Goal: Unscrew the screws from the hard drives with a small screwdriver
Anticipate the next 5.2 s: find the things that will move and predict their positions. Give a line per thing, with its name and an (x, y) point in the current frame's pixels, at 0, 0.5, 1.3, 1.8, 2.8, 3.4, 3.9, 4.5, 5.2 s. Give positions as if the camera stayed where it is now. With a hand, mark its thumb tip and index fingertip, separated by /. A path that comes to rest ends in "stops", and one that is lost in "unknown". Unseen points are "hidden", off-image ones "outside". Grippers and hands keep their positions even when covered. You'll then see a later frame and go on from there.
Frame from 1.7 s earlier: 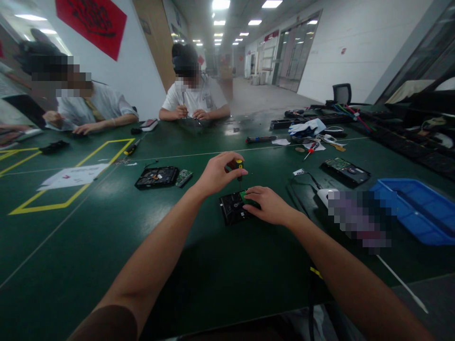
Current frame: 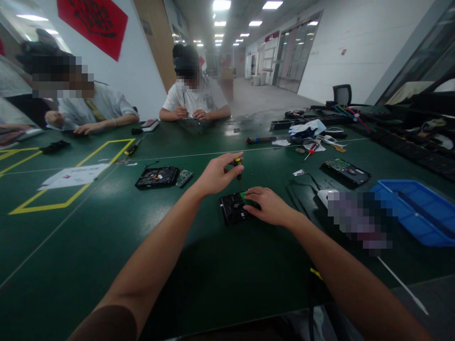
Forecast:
left hand: (242, 167)/(246, 154) (243, 168)/(246, 158) (244, 171)/(249, 160) (239, 165)/(250, 157) (246, 171)/(244, 161) (247, 171)/(246, 162) (240, 168)/(251, 157) (245, 169)/(247, 159) (248, 172)/(241, 164)

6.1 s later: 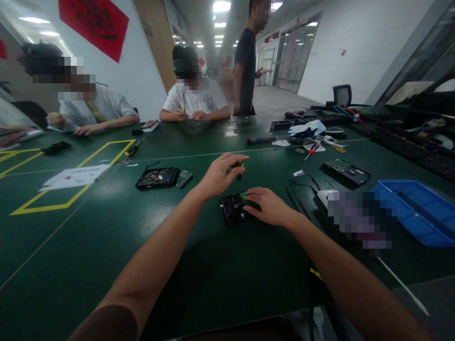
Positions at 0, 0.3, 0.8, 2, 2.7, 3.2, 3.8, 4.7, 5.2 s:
left hand: (242, 168)/(249, 157) (240, 167)/(250, 154) (242, 168)/(248, 157) (241, 167)/(248, 153) (245, 171)/(251, 160) (242, 169)/(250, 156) (242, 169)/(250, 157) (242, 169)/(251, 157) (248, 173)/(243, 165)
right hand: (246, 207)/(244, 200) (246, 207)/(243, 201) (246, 207)/(243, 200) (245, 207)/(243, 201) (245, 207)/(243, 200) (246, 206)/(243, 200) (258, 183)/(254, 179) (250, 202)/(243, 200) (247, 204)/(244, 202)

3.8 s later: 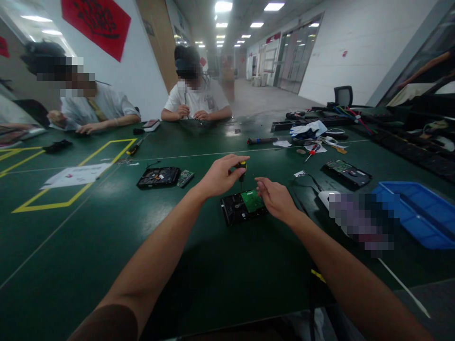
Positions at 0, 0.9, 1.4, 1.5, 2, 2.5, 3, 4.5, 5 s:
left hand: (243, 169)/(251, 158) (243, 169)/(252, 157) (248, 173)/(243, 165) (246, 172)/(245, 162) (243, 169)/(251, 154) (248, 172)/(243, 164) (242, 170)/(254, 159) (247, 170)/(248, 161) (243, 168)/(250, 157)
right hand: (258, 184)/(254, 180) (250, 203)/(244, 200) (247, 205)/(244, 202) stops

